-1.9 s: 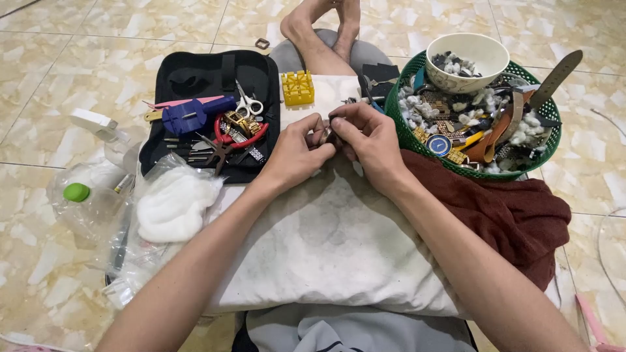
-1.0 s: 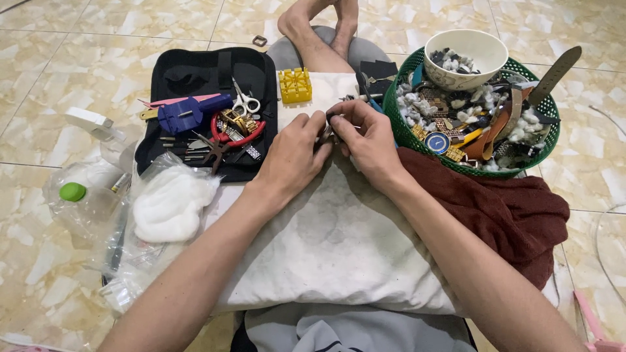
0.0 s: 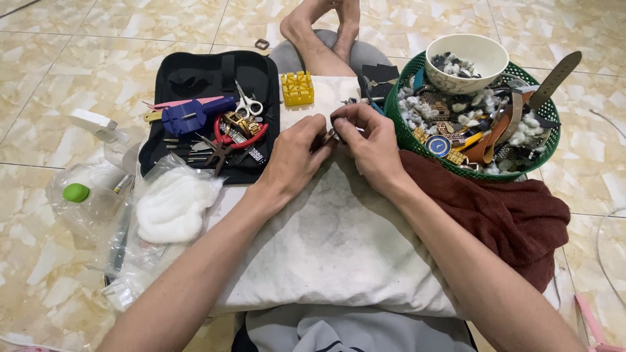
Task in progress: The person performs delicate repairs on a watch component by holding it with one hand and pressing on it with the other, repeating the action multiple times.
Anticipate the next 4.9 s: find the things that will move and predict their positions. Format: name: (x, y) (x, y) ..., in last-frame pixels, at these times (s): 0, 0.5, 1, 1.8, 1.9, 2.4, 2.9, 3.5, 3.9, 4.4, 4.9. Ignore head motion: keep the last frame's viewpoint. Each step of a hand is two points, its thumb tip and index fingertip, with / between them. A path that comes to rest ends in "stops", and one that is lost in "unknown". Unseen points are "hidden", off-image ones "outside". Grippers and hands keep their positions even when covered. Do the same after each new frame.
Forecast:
left hand: (333, 139)/(321, 141) (332, 137)/(321, 142) (330, 138)/(320, 141) (330, 137)/(320, 142) (332, 140)/(321, 142) (333, 140)/(321, 141) (331, 136)/(327, 132) (330, 136)/(336, 130) stops

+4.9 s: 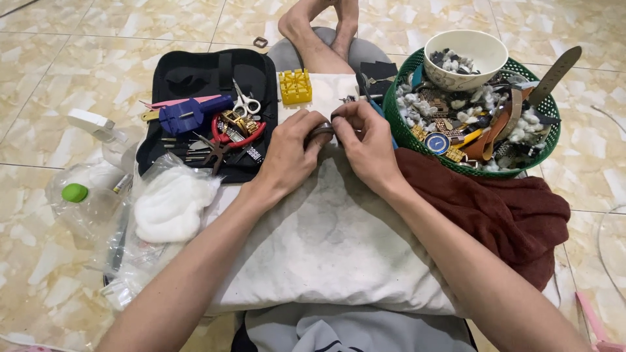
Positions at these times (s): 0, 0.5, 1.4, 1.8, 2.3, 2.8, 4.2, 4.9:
left hand: (329, 134)/(331, 130) (329, 132)/(332, 130) (330, 133)/(332, 132) (330, 131)/(330, 130) (332, 134)/(331, 130) (332, 135)/(331, 134) (330, 133)/(330, 132) (323, 131)/(318, 126)

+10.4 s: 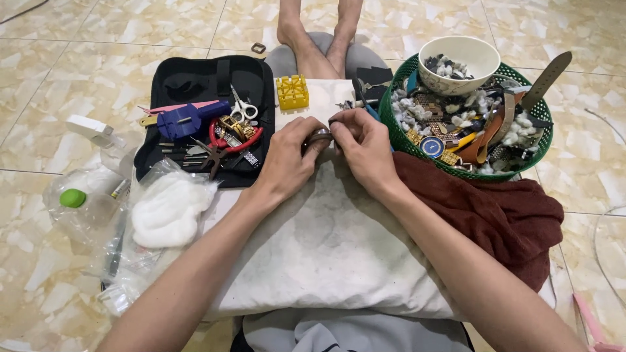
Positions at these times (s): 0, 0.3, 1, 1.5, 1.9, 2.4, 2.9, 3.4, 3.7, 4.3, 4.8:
small dark piece of sandpaper: (332, 122) (331, 124) (332, 121) (332, 120) (331, 125) (330, 126) (331, 125) (333, 123) (343, 116) (333, 123) (337, 119)
right hand: (337, 128)/(331, 122) (336, 130)/(331, 123) (338, 127)/(332, 121) (336, 125)/(331, 120) (336, 129)/(330, 123) (337, 130)/(330, 123) (337, 130)/(332, 123) (338, 129)/(333, 122) (348, 120)/(342, 116) (339, 127)/(335, 121) (342, 122)/(338, 118)

